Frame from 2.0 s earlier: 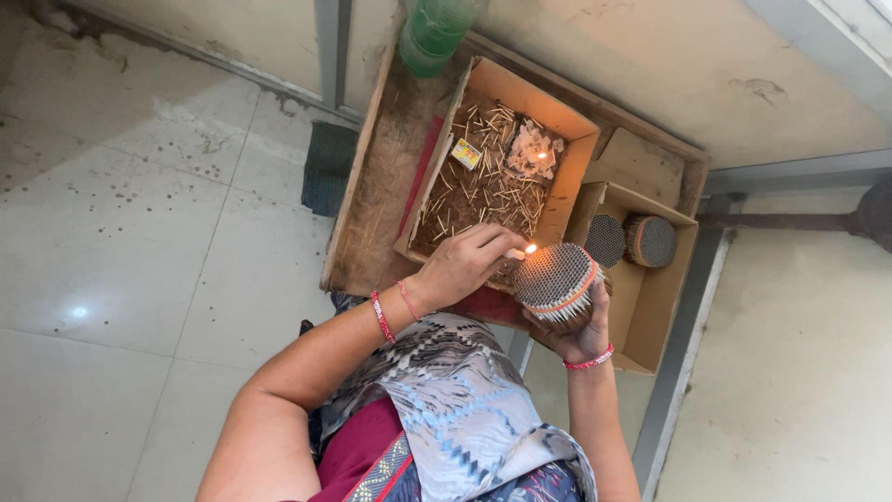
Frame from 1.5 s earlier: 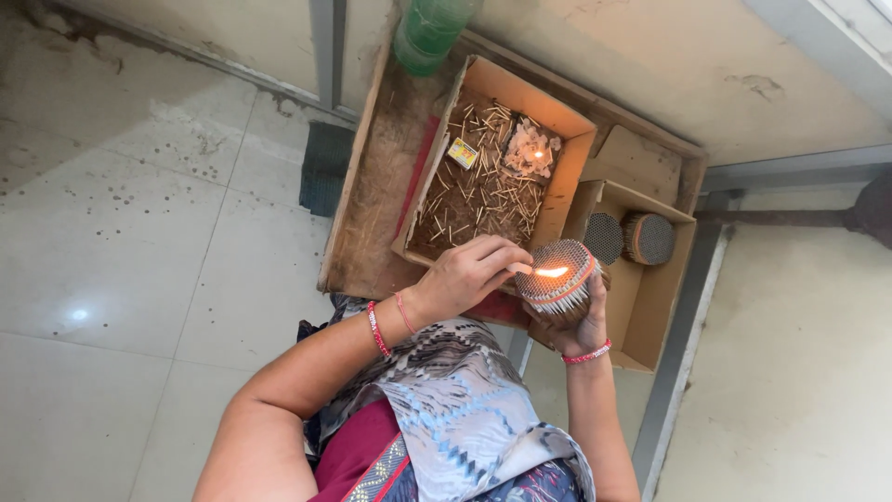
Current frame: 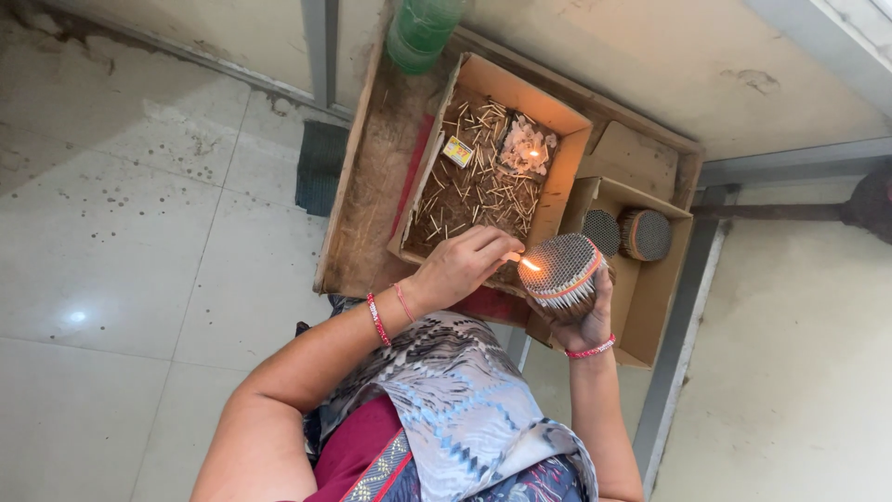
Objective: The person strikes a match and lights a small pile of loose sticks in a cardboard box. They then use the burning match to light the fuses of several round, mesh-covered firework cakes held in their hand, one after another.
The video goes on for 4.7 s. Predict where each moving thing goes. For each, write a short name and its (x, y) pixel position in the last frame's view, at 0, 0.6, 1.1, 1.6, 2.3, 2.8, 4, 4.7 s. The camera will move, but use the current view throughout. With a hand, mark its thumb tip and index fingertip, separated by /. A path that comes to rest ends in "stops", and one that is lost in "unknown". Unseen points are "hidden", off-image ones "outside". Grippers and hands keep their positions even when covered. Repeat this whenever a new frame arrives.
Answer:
small thin candle: (513, 257) (525, 269) (517, 263) (516, 254) (528, 270) (536, 267) (524, 272) (511, 258)
left hand: (507, 262)/(518, 248) (520, 275)/(533, 261) (512, 266)/(520, 253) (508, 259)/(517, 243) (523, 275)/(533, 259) (528, 274)/(538, 252) (519, 278)/(528, 260) (505, 263)/(514, 245)

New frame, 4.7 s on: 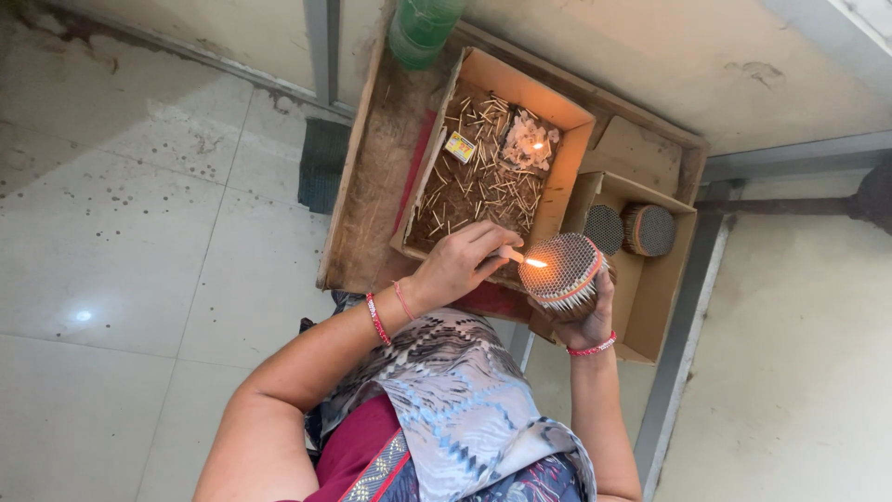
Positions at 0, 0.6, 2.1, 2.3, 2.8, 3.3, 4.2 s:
round banded bundle of thin tubes: (563, 276) (549, 282) (613, 315) (612, 300) (554, 227) (565, 246) (526, 281)
small thin candle: (513, 255) (523, 234) (515, 184) (532, 187) hidden hidden hidden
left hand: (507, 260)/(515, 242) (517, 240)/(524, 222) (515, 192)/(519, 173) (542, 187)/(534, 162) (669, 257)/(680, 181) (659, 286)/(670, 202) (572, 210)/(580, 139)
right hand: (611, 272)/(565, 250) (593, 279)/(549, 254) (656, 323)/(614, 288) (656, 314)/(613, 273) (640, 260)/(621, 192) (666, 297)/(644, 215) (596, 267)/(557, 224)

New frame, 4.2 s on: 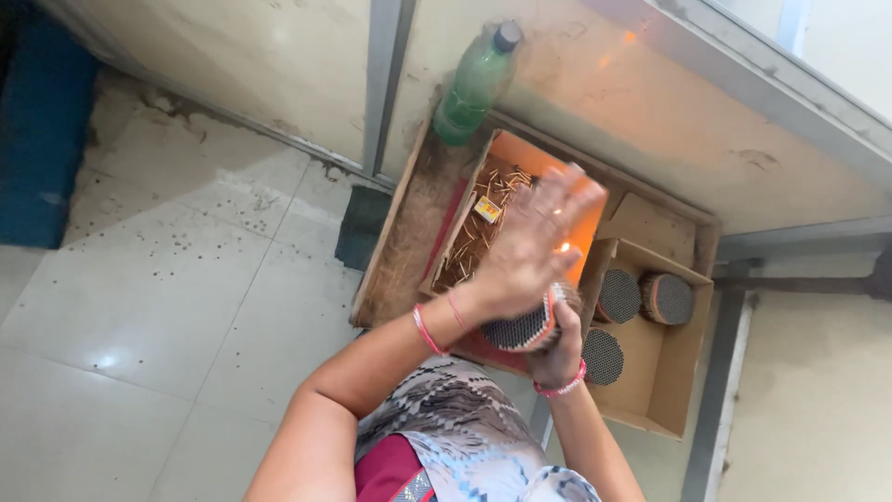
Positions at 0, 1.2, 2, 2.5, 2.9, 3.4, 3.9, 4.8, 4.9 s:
round banded bundle of thin tubes: (527, 318) (509, 300) (549, 294) (520, 335) (578, 368) (617, 394) (579, 355) (551, 331) (551, 331)
small thin candle: hidden (558, 250) (558, 250) (558, 250) (558, 250) (546, 255) (568, 274) (563, 287) (555, 283)
left hand: (566, 249)/(573, 190) (538, 258)/(539, 181) (525, 266)/(525, 195) (581, 312)/(605, 240) (537, 262)/(542, 236) (535, 258)/(537, 251) (538, 283)/(550, 271) (541, 301)/(551, 282) (536, 296)/(546, 277)
right hand: (589, 308)/(558, 270) (557, 296)/(532, 257) (618, 304)/(556, 243) (576, 333)/(540, 295) (632, 368)/(578, 324) (671, 408)/(626, 368) (603, 370)/(580, 337) (582, 328)/(554, 311) (582, 327)/(554, 312)

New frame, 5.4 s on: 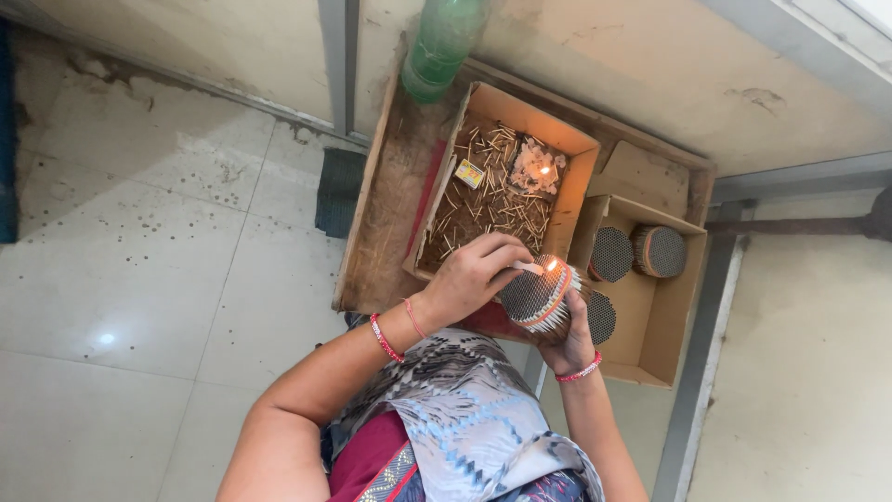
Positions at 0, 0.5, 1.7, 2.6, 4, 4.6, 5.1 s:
round banded bundle of thin tubes: (542, 296) (545, 294) (552, 292) (555, 286) (564, 287) stops
small thin candle: (528, 266) (523, 276) (519, 277) (528, 284) (537, 291) (522, 273) (528, 277)
left hand: (519, 275)/(525, 258) (518, 283)/(525, 270) (514, 282)/(523, 270) (521, 289)/(532, 278) (525, 294)/(539, 284) (506, 281)/(524, 268) (511, 286)/(528, 274)
right hand: (574, 289)/(545, 274) (578, 283)/(545, 270) (592, 283)/(552, 269) (593, 277)/(551, 266) (601, 274)/(559, 262) (603, 277)/(562, 263) (609, 275)/(565, 260)

